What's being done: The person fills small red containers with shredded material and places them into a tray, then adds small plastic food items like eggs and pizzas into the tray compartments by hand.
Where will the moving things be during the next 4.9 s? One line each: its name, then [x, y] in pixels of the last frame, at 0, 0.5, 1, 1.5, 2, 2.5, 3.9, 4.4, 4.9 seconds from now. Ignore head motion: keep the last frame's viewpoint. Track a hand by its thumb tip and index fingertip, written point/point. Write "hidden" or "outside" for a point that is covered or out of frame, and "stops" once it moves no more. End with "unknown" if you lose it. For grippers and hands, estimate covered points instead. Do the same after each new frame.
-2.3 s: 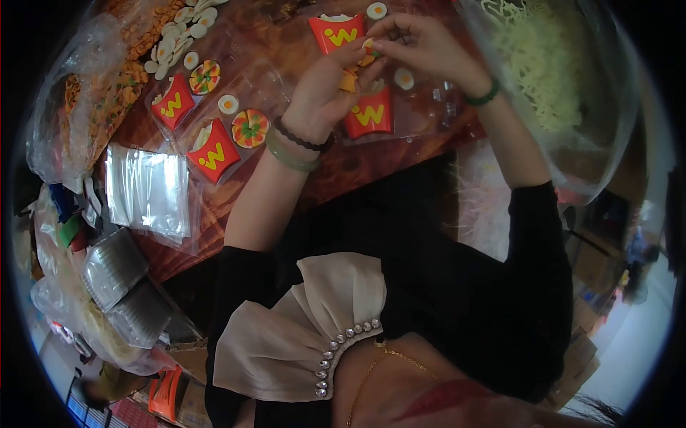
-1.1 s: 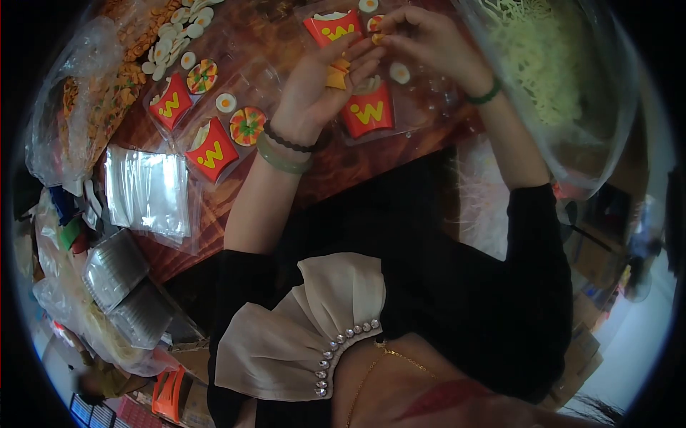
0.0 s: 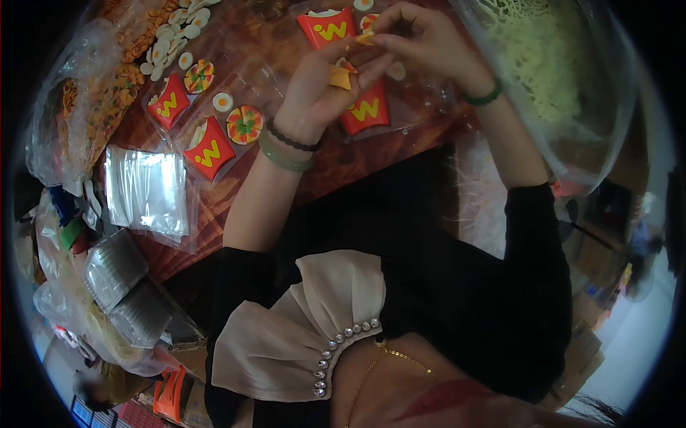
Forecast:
toy pizza slice: [366, 39] [388, 38] [379, 33] hidden hidden hidden hidden hidden hidden
toy pizza slice: [346, 66] [341, 61] [336, 56] [332, 51] [366, 43] [381, 41] hidden hidden hidden
toy pizza slice: [340, 78] [352, 79] [327, 71] [327, 62] [341, 57] [332, 58] [337, 47] [348, 46] [410, 94]
left hand: [339, 36]/[366, 36] [370, 42]/[380, 33] [339, 31]/[350, 25] [321, 28]/[345, 20] [334, 22]/[357, 15] [329, 27]/[344, 22] [330, 29]/[354, 23] [335, 28]/[365, 27] [366, 101]/[392, 102]
right hand: [377, 44]/[366, 33] [401, 43]/[391, 31] [397, 24]/[388, 17] [387, 40]/[380, 34] [380, 51]/[379, 45] [382, 36]/[378, 29] unknown

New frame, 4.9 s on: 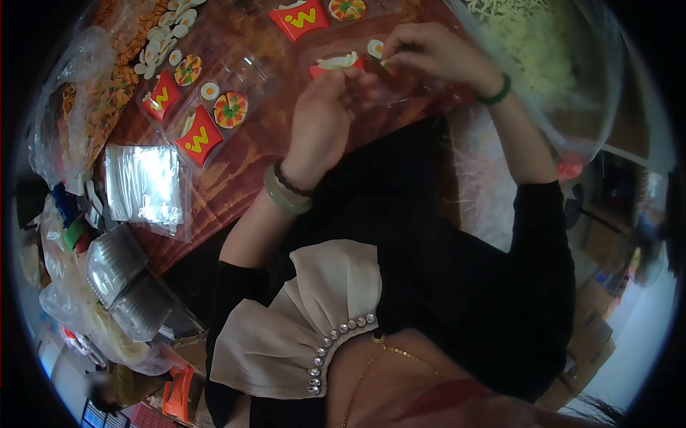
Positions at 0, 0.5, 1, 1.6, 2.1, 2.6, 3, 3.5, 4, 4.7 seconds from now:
handful of toy pizza slices: hidden hidden hidden hidden [78, 86] [69, 89] [157, 77] [292, 97] [337, 114] [351, 123]
left hand: [340, 72]/[367, 71] [453, 175]/[471, 156] [73, 87]/[70, 87] [88, 78]/[77, 87] [82, 84]/[78, 93] [56, 103]/[58, 90] [126, 70]/[138, 58] [272, 70]/[291, 67] [324, 85]/[341, 88] [346, 93]/[360, 94]
right hand: [392, 67]/[391, 61] [379, 69]/[385, 58] [379, 47]/[374, 39] [346, 38]/[341, 31] [352, 51]/[345, 41] [352, 67]/[345, 58] [172, 77]/[169, 62] [375, 72]/[373, 61] [382, 74]/[384, 65] [397, 87]/[388, 82]

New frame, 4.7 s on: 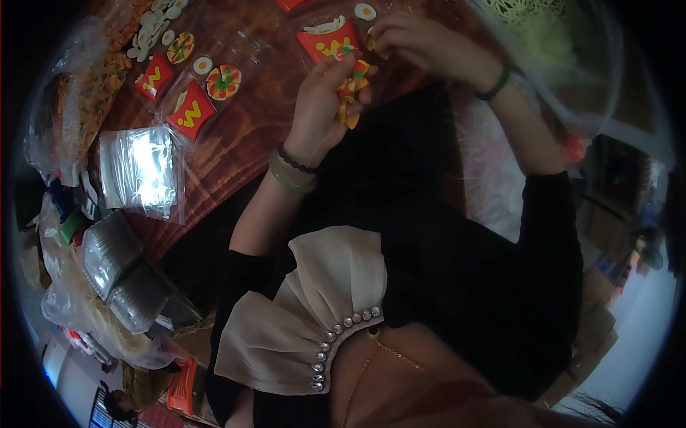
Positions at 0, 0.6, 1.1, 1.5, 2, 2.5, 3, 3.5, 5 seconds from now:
handful of toy pizza slices: [349, 86] [368, 93] [373, 97] [373, 90] [375, 91] [377, 88] [371, 88] [312, 60] hidden
left hand: [343, 55]/[358, 57] [364, 66]/[376, 67] [373, 64]/[386, 63] [368, 55]/[382, 55] [367, 48]/[385, 50] [357, 44]/[393, 52] [357, 52]/[386, 53] [287, 20]/[319, 17] unknown

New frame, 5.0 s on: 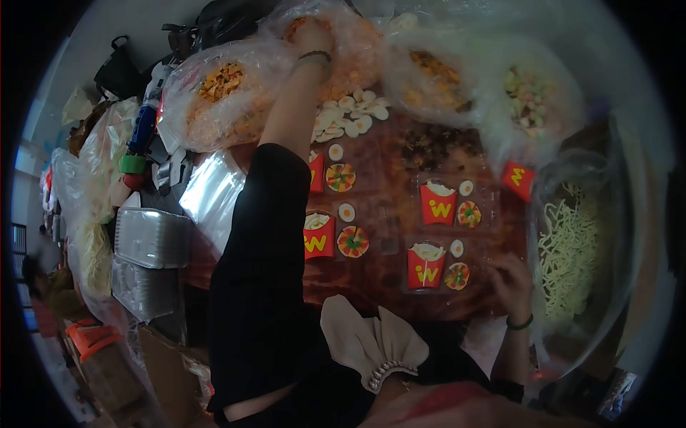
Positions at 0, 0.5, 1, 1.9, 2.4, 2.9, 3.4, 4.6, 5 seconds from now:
handful of orange toy burgers: [309, 26] [313, 19] [346, 196] [334, 221] [324, 222] [339, 259] [351, 261] [450, 232] [423, 266]
orange toy burger: hidden hidden hidden hidden hidden [373, 193] [365, 210] stops
orange toy burger: hidden hidden hidden hidden hidden hidden hidden [458, 220] [473, 244]
left hand: [323, 27]/[317, 25] [317, 12]/[328, 12] [334, 172]/[354, 165] [325, 199]/[342, 193] [312, 205]/[334, 193] [338, 239]/[359, 231] [343, 240]/[368, 238] [458, 218]/[470, 213] [439, 249]/[452, 247]
right hand: [493, 268]/[494, 262] [479, 279]/[481, 271] [367, 218]/[360, 201] [345, 159]/[346, 154] [367, 163]/[366, 156] [398, 186]/[397, 176] [372, 224]/[367, 213] [470, 227]/[472, 219] [475, 249]/[477, 243]

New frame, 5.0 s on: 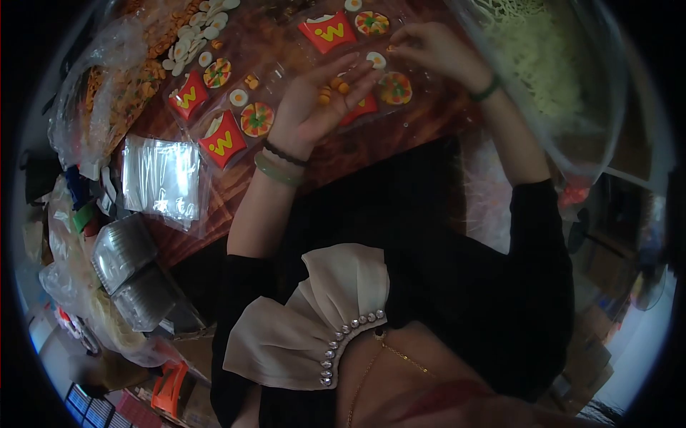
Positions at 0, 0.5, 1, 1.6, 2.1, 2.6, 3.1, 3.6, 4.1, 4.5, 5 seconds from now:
handful of yellow toy sandwiches: hidden hidden hidden hidden hidden outside outside [355, 72] [345, 71] [355, 73] [369, 104]
yellow toy sandwich: hidden hidden hidden hidden hidden hidden hidden hidden hidden [370, 60] [417, 62]
left hand: [335, 61]/[357, 55] [174, 10]/outside outside outside outside outside outside [353, 40]/[374, 37] [336, 49]/[363, 41] [347, 51]/[371, 41] [372, 78]/[392, 73]
right hand: [397, 52]/[397, 46] [403, 39]/[401, 32] [414, 41]/[408, 33] [401, 40]/[391, 28] [420, 50]/[413, 40] [411, 47]/[403, 37] outside [375, 47]/[370, 37] [356, 10]/[353, 5] [373, 43]/[368, 37] [422, 60]/[420, 53]

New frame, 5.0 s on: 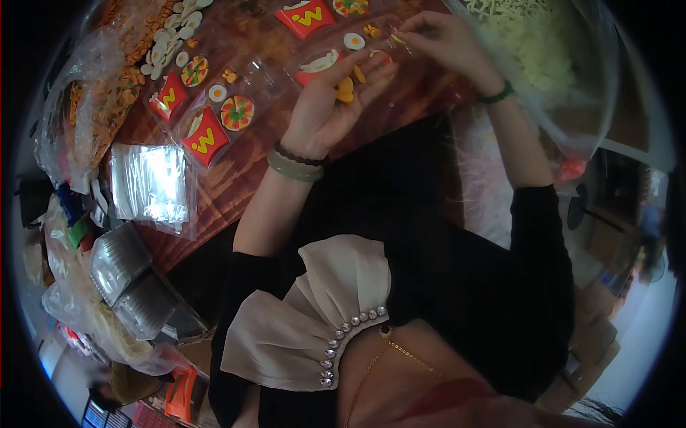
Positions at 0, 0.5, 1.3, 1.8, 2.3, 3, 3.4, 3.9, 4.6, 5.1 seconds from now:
handful of yellow toy sandwiches: [349, 85] [336, 92] [218, 130] [198, 143] [209, 150] [244, 160] [242, 159] [242, 156] hidden hidden
yellow toy sandwich: [398, 39] hidden hidden hidden hidden hidden hidden hidden hidden [390, 50]
yellow toy sandwich: hidden hidden hidden [208, 142] [220, 117] [240, 84] [249, 74] [242, 76] stops
left hand: [350, 57]/[371, 51] [330, 66]/[356, 51] [198, 109]/[212, 86] [174, 125]/[188, 100] [175, 134]/[188, 107] [228, 141]/[242, 119] [227, 139]/[241, 118] [228, 137]/[242, 115] outside outside
right hand: [402, 36]/[400, 30] [377, 50]/[375, 38] [217, 68]/[219, 60] [165, 102]/[163, 96] unknown

